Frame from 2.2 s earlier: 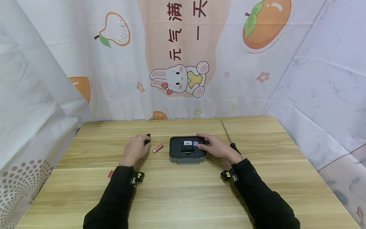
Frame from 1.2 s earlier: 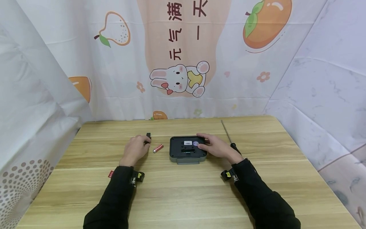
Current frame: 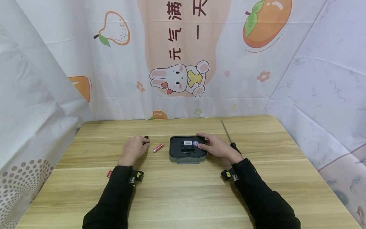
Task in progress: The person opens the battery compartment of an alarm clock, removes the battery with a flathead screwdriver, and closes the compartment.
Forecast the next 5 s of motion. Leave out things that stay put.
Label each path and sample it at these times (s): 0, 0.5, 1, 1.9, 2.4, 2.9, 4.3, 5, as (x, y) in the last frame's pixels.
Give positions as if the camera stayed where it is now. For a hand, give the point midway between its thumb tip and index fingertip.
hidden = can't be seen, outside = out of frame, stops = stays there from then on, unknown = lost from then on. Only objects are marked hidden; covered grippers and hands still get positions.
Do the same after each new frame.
black battery cover: (146, 139) (146, 141) (146, 143) (151, 141) (169, 143) (177, 151) (188, 145) (189, 146)
left hand: (151, 144) (151, 146) (148, 146) (154, 144) (174, 144) (182, 153) (189, 146) (188, 147)

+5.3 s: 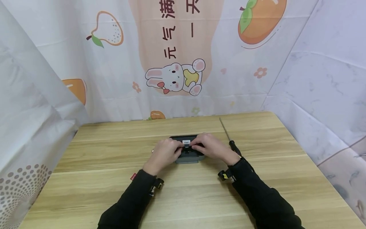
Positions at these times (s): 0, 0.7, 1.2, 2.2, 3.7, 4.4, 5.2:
right hand: (194, 148) (194, 150) (194, 151) (194, 153) (193, 156) stops

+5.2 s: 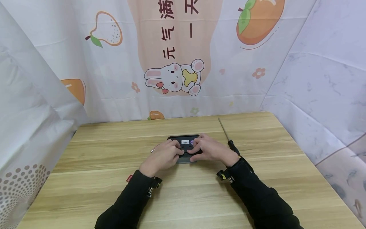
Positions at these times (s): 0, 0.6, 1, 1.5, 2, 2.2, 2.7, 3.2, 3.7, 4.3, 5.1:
right hand: (192, 158) (192, 159) (192, 158) (193, 157) (194, 147) (196, 146) (198, 147) (198, 147) (198, 146) (200, 141) (200, 136)

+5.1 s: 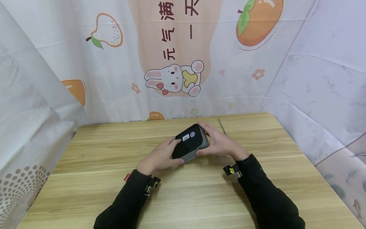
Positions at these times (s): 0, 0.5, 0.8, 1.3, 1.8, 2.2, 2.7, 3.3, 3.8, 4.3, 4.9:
right hand: (200, 137) (200, 136) (199, 136) (199, 137) (198, 141) (195, 146) (196, 143) (196, 144) (195, 146) stops

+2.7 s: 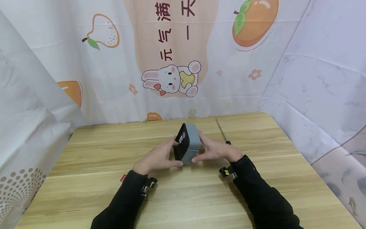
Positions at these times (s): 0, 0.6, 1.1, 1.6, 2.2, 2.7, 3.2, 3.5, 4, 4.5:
gray alarm clock: (187, 143) (186, 144) (186, 145) (187, 145) (185, 145) (185, 145) (185, 144) (185, 145) (185, 149) (185, 152)
left hand: (184, 152) (185, 151) (186, 152) (187, 152) (188, 154) (184, 144) (182, 141) (180, 141) (178, 147) (178, 152)

